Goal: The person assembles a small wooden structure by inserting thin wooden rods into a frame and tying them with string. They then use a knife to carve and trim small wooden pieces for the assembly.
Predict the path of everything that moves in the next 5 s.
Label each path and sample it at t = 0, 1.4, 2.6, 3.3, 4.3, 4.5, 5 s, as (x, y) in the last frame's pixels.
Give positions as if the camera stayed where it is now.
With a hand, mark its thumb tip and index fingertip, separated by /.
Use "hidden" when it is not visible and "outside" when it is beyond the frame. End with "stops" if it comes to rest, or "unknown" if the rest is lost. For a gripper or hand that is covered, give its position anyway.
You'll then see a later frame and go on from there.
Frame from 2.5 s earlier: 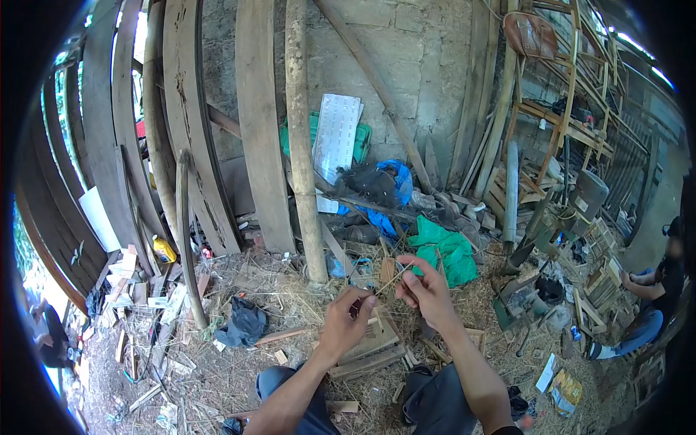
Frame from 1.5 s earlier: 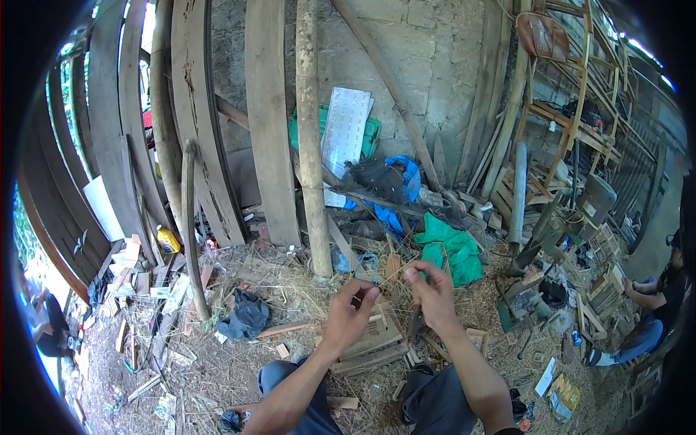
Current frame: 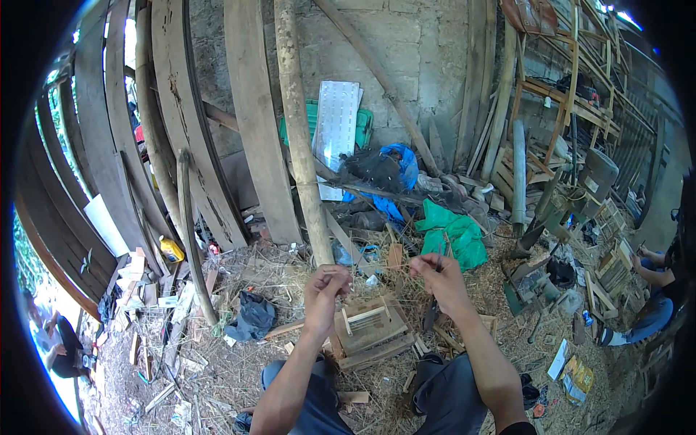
carving knife: (434, 301) (406, 292) (411, 297) (450, 288) (407, 295) (413, 288) (421, 286)
thin wooden rod: (376, 272) (390, 295) (396, 289) (392, 280) (387, 289) (389, 285) (392, 280)
left hand: (342, 273)/(344, 272) (380, 297)/(382, 297) (379, 294)/(385, 296) (377, 289)/(380, 291) (376, 289)/(380, 296) stops
right hand: (415, 262)/(412, 267) (392, 283)/(386, 286) (394, 283)/(391, 290) (444, 243)/(435, 240) (394, 277)/(390, 286) (396, 270)/(390, 276) (409, 262)/(401, 263)

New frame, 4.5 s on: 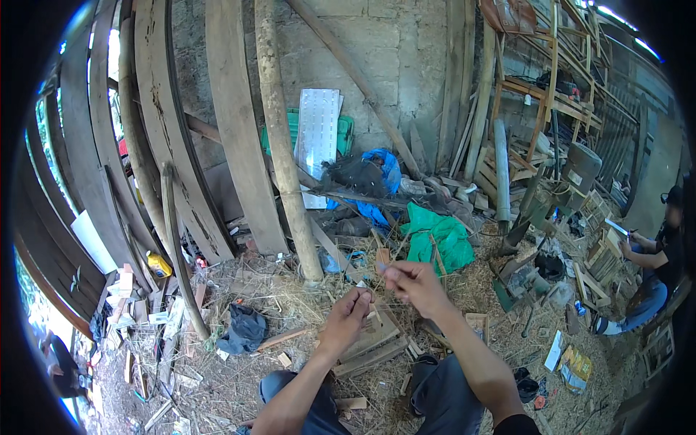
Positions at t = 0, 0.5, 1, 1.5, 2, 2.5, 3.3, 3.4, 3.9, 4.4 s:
carving knife: (403, 291) (412, 288) (400, 295) (437, 295) (431, 293) (403, 302) (422, 296) (405, 304) (404, 290) (406, 298)
left hand: (367, 294)/(373, 301) (369, 295)/(373, 303) (366, 296)/(371, 302) (367, 300)/(369, 306) (374, 298)/(372, 301) (362, 297)/(358, 296) (364, 297)/(362, 297) stops
right hand: (386, 275)/(380, 281) (398, 265)/(391, 268) (386, 277)/(379, 281) (419, 250)/(410, 256) (409, 256)/(403, 259) (388, 273)/(378, 274) (408, 259)/(400, 263) (390, 273)/(382, 277) stops

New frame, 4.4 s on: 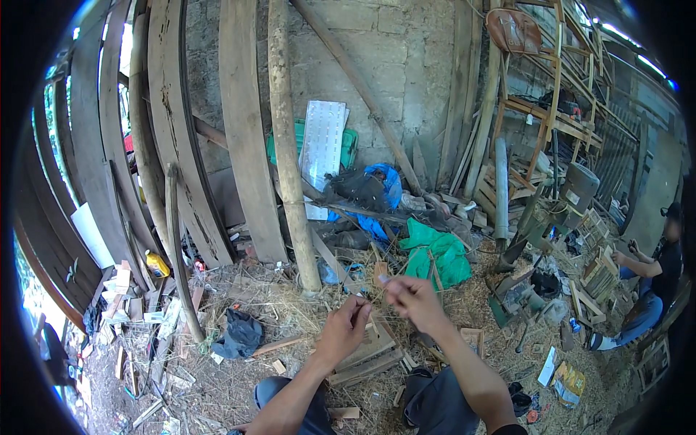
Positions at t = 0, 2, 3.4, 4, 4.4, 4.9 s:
carving knife: (406, 310) (443, 292) (429, 306) (405, 316) (411, 306) (406, 312)
right hand: (393, 281)/(384, 283) (447, 248)/(437, 250) (413, 271)/(400, 269) (389, 286)/(378, 290) (398, 278)/(389, 284) (391, 287)/(382, 290)

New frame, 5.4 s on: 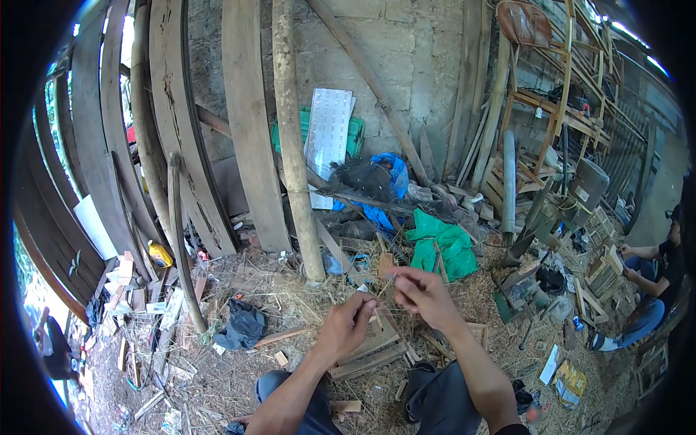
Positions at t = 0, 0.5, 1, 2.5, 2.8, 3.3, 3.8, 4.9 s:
carving knife: (415, 307) (406, 307) (423, 298) (407, 306) (408, 305) (428, 295) (422, 298) (422, 296)
right hand: (400, 280)/(388, 280) (394, 288)/(385, 293) (413, 266)/(402, 271) (392, 281)/(384, 286) (394, 279)/(385, 283) (420, 260)/(409, 264) (407, 268)/(398, 272) (413, 263)/(402, 270)

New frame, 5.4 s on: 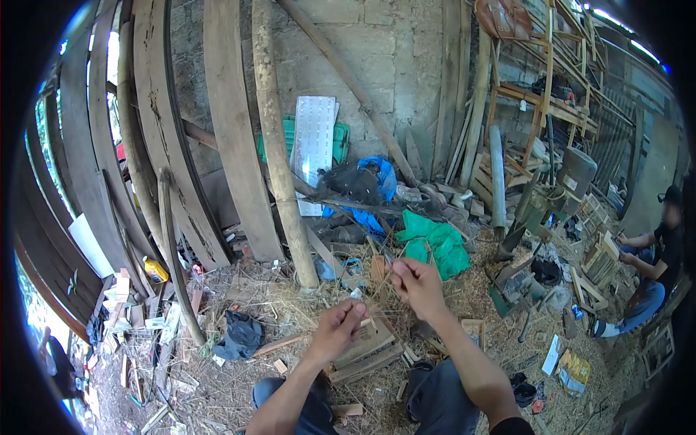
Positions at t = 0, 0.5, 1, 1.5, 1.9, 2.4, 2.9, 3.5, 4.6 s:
carving knife: (409, 295) (413, 294) (403, 296) (429, 297) (404, 307) (421, 302) (424, 302) (407, 308) (417, 299)
right hand: (396, 265)/(387, 271) (400, 260)/(389, 268) (389, 266)/(382, 274) (424, 249)/(411, 255) (387, 278)/(375, 277) (406, 264)/(393, 265) (411, 253)/(402, 259) (385, 278)/(375, 284) (396, 261)/(388, 267)

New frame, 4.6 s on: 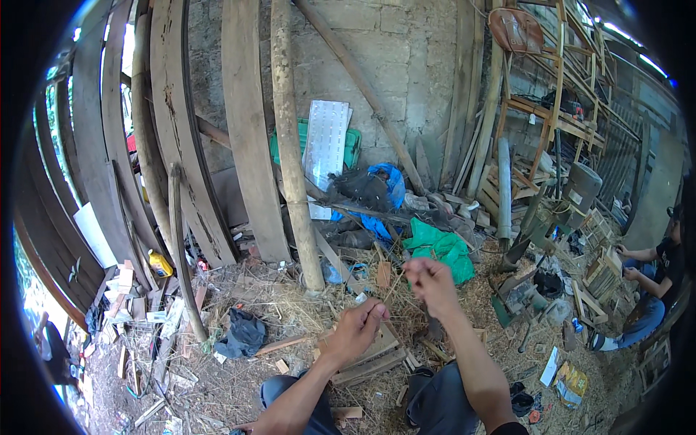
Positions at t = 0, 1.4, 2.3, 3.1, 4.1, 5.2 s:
carving knife: (426, 303) (405, 309) (419, 301) (446, 302) (429, 302) (405, 314)
right hand: (408, 266)/(399, 271) (392, 286)/(382, 291) (406, 269)/(396, 274) (437, 256)/(427, 258) (413, 267)/(404, 273) (392, 284)/(386, 292)

